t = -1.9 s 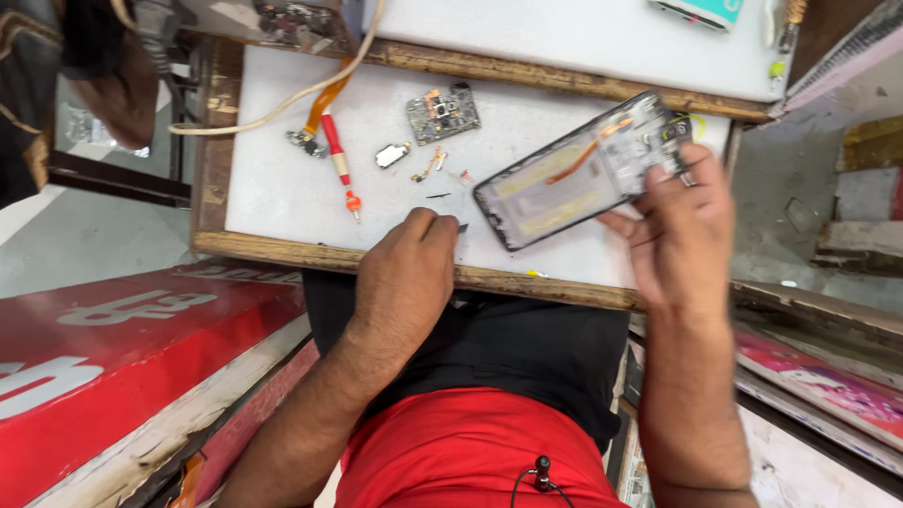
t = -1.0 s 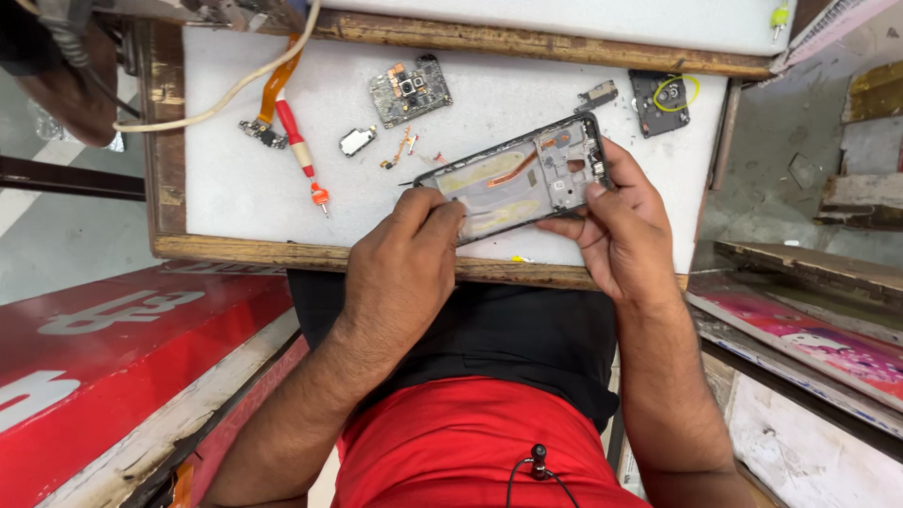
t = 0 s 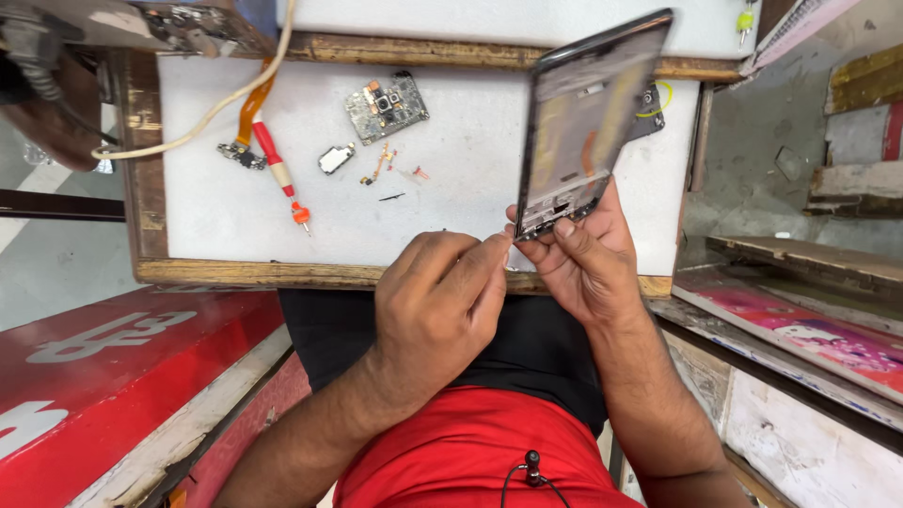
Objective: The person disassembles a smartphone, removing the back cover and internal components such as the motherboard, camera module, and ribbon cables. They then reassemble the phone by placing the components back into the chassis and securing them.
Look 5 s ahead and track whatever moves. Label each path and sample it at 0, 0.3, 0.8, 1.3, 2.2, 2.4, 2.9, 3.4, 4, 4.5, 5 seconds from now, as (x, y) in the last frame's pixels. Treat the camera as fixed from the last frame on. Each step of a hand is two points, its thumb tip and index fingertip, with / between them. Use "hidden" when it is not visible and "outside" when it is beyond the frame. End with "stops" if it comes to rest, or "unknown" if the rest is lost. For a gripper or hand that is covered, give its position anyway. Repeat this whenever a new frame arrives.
black and silver phone chassis: (581, 130) (622, 137) (627, 148) (563, 119) (536, 117) (527, 124) (509, 128) (504, 130) (507, 132) (524, 130) (525, 128)
flat metal blade: (509, 260) (514, 251) (523, 237) (530, 223) hidden hidden hidden hidden hidden hidden hidden
left hand: (500, 254)/(506, 231) (519, 257)/(516, 242) (524, 259)/(520, 244) (513, 245)/(518, 222) (518, 240)/(521, 220) (523, 234)/(524, 213) (518, 225)/(516, 220) (516, 223)/(512, 218) (513, 223)/(509, 221) (508, 249)/(505, 232) (526, 242)/(526, 215)
right hand: (562, 222)/(578, 150) (569, 223)/(586, 159) (569, 226)/(576, 172) (561, 225)/(585, 174) (539, 228)/(578, 174) (535, 228)/(578, 175) (530, 229)/(567, 177) (530, 231)/(563, 180) (528, 234)/(561, 180) (533, 224)/(569, 169) (536, 224)/(572, 175)

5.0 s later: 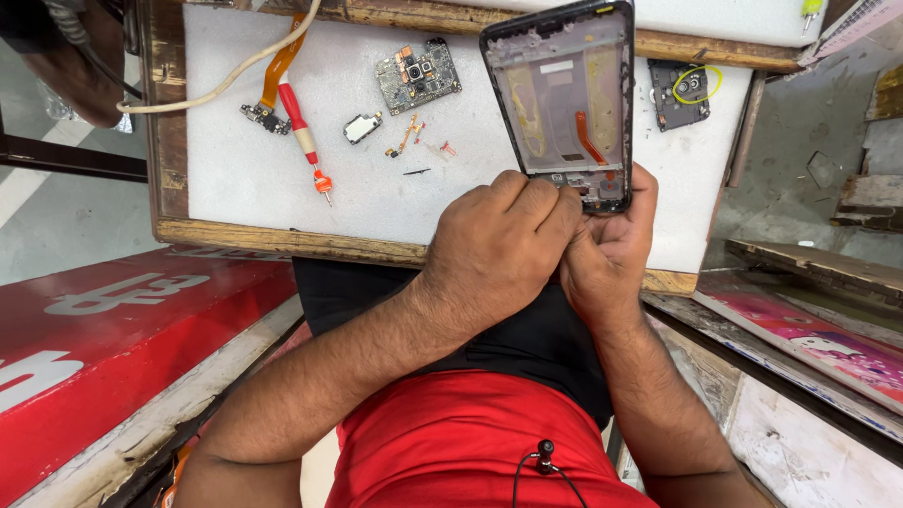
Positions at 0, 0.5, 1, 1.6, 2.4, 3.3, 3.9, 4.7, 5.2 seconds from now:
black and silver phone chassis: (563, 110) (561, 110) (567, 109) (569, 95) (642, 116) (648, 89) (596, 100) (534, 221) (574, 234)
left hand: (559, 227)/(562, 198) (554, 225)/(564, 195) (549, 222)/(563, 192) (545, 216)/(565, 188) (504, 184)/(521, 143) (579, 200)/(584, 174) (393, 202)/(388, 193) (446, 231)/(447, 175) (503, 280)/(494, 251)
right hand: (567, 211)/(607, 162) (564, 216)/(606, 164) (565, 217)/(608, 166) (584, 208)/(608, 161) (600, 198)/(632, 130) (614, 195)/(629, 129) (637, 197)/(607, 142) (666, 192)/(591, 182) (644, 174)/(626, 159)

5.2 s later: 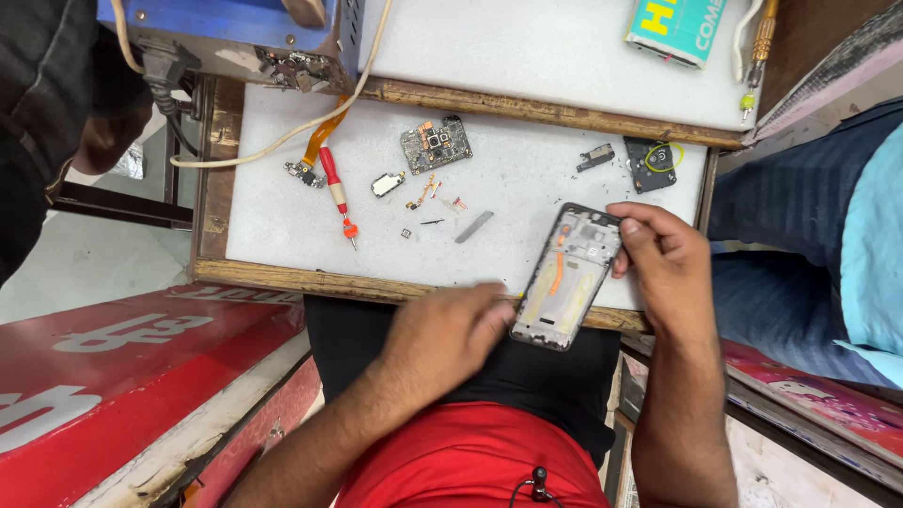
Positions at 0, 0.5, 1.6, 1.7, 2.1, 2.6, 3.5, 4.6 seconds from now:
black and silver phone chassis: (567, 275) (537, 246) (548, 265) (547, 278) (562, 406) (583, 421) (551, 304) (551, 306)
flat metal blade: (474, 226) (474, 226) (474, 226) (474, 226) (474, 226) (474, 226) (473, 220) (540, 244)
left hand: (507, 316)/(498, 290) (475, 239)/(458, 225) (510, 267)/(497, 214) (520, 271)/(510, 218) (522, 376)/(533, 315) (539, 400)/(535, 333) (469, 236)/(453, 220) (524, 256)/(525, 239)
right hand: (625, 223)/(609, 210) (597, 199)/(597, 180) (539, 349)/(536, 304) (527, 375)/(529, 329) (659, 326)/(599, 257) (641, 309)/(562, 290) (600, 240)/(564, 226) (593, 235)/(554, 222)

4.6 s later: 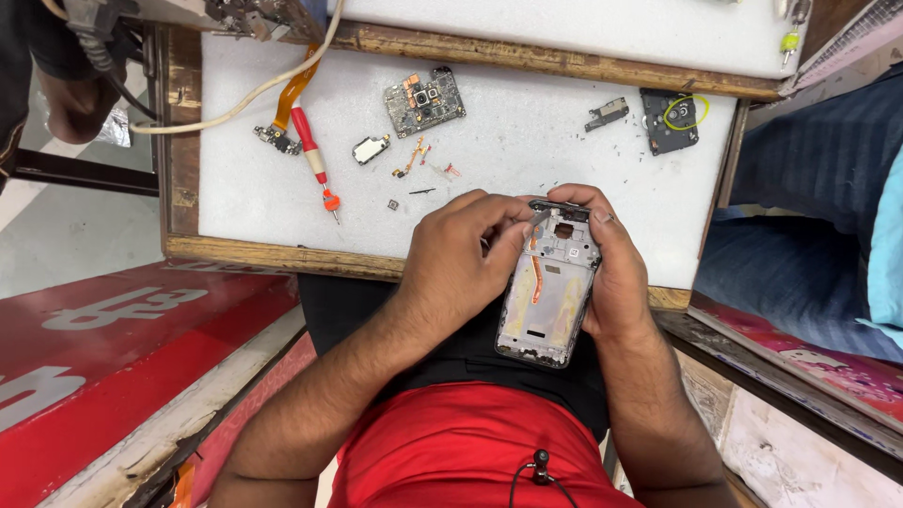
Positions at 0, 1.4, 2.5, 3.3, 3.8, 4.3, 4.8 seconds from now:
black and silver phone chassis: (550, 284) (578, 285) (565, 295) (559, 298) (570, 296) (548, 297) (548, 297)
left hand: (521, 230)/(523, 211) (535, 195)/(526, 197) (522, 237)/(531, 213) (522, 211)/(523, 201) (512, 240)/(521, 217) (518, 248)/(520, 233) (525, 248)/(522, 243)
right hand: (598, 207)/(556, 193) (602, 196)/(543, 162) (607, 211)/(551, 176) (595, 212)/(544, 173) (604, 209)/(545, 175) (592, 219)/(545, 181) (595, 214)/(539, 187)

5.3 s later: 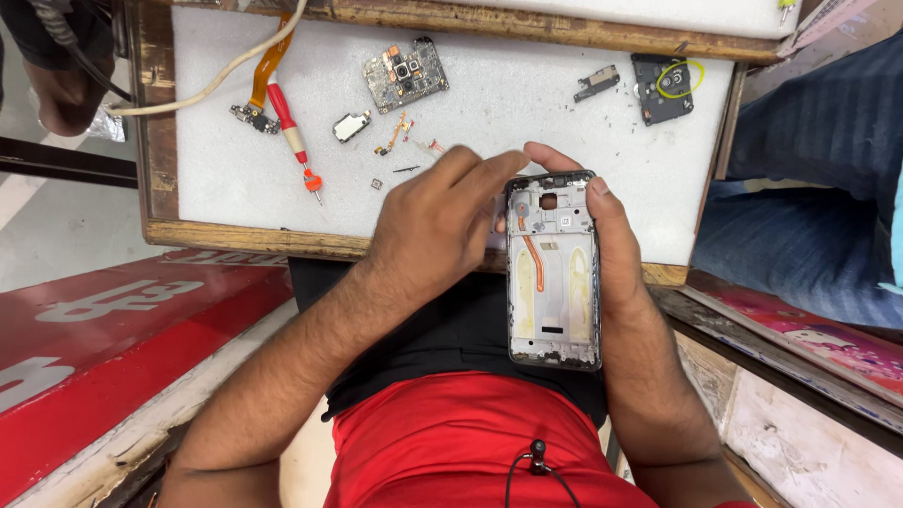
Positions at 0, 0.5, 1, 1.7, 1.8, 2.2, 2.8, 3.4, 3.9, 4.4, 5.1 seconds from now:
black and silver phone chassis: (553, 271) (547, 271) (566, 271) (511, 256) (516, 258) (525, 257) (526, 247) (528, 240) (522, 223) (523, 226) (481, 149)
left hand: (496, 205)/(514, 169) (520, 195)/(522, 173) (535, 252)/(519, 198) (450, 267)/(482, 262) (456, 270)/(485, 265) (469, 278)/(494, 265) (474, 280)/(493, 259) (474, 268)/(495, 249) (476, 253)/(493, 233) (484, 261)/(501, 232) (441, 212)/(432, 183)
right hand: (597, 180)/(535, 152) (591, 182)/(533, 149) (630, 192)/(554, 159) (608, 211)/(580, 168) (612, 212)/(584, 170) (621, 211)/(590, 168) (597, 211)/(583, 160) (586, 225)/(584, 155) (552, 231)/(557, 168) (552, 229)/(550, 165) (583, 225)/(573, 176)

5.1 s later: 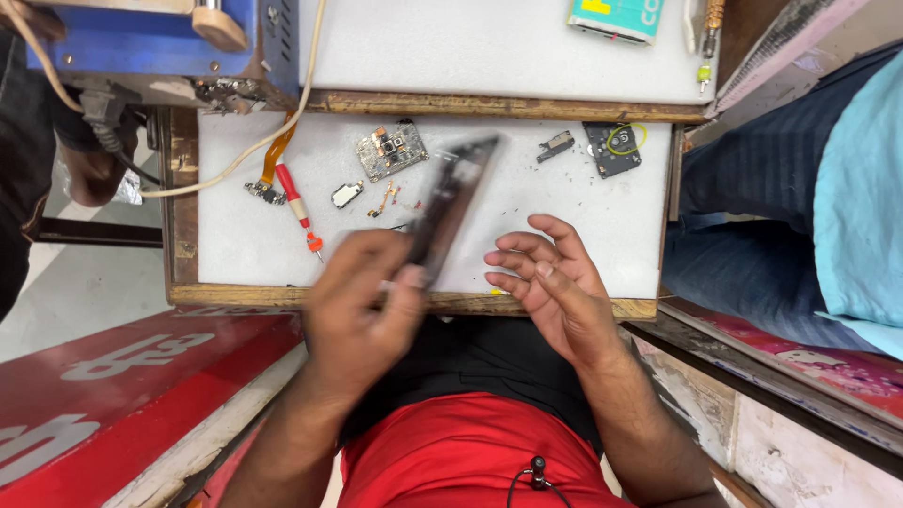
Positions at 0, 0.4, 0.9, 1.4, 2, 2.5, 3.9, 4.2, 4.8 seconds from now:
black and silver phone chassis: (449, 212) (284, 191) (482, 220) (557, 251) (564, 259) (528, 235) (432, 30) stops
flat metal blade: hidden (245, 208) (447, 229) (490, 222) (458, 191) (447, 189) stops
red screwdriver: (299, 209) (299, 209) (299, 209) (299, 209) (299, 209) (299, 209) (268, 223) (295, 186) (292, 181)
small circuit board with orange ribbon cable: (269, 168) (269, 168) (269, 168) (269, 168) (269, 168) (269, 168) (269, 168) (269, 168) (240, 174)
left hand: (414, 271)/(405, 247) (269, 240)/(250, 223) (453, 270)/(454, 237) (467, 258)/(488, 230) (462, 222)/(462, 195) (481, 262)/(481, 218) (300, 255)/(278, 260) (296, 229)/(279, 236) (230, 217)/(221, 205)
right hand: (546, 271)/(535, 227) (535, 283)/(525, 266) (540, 299)/(530, 265) (576, 258)/(583, 209) (550, 275)/(581, 212) (515, 248)/(550, 193) (501, 243)/(490, 236) stops

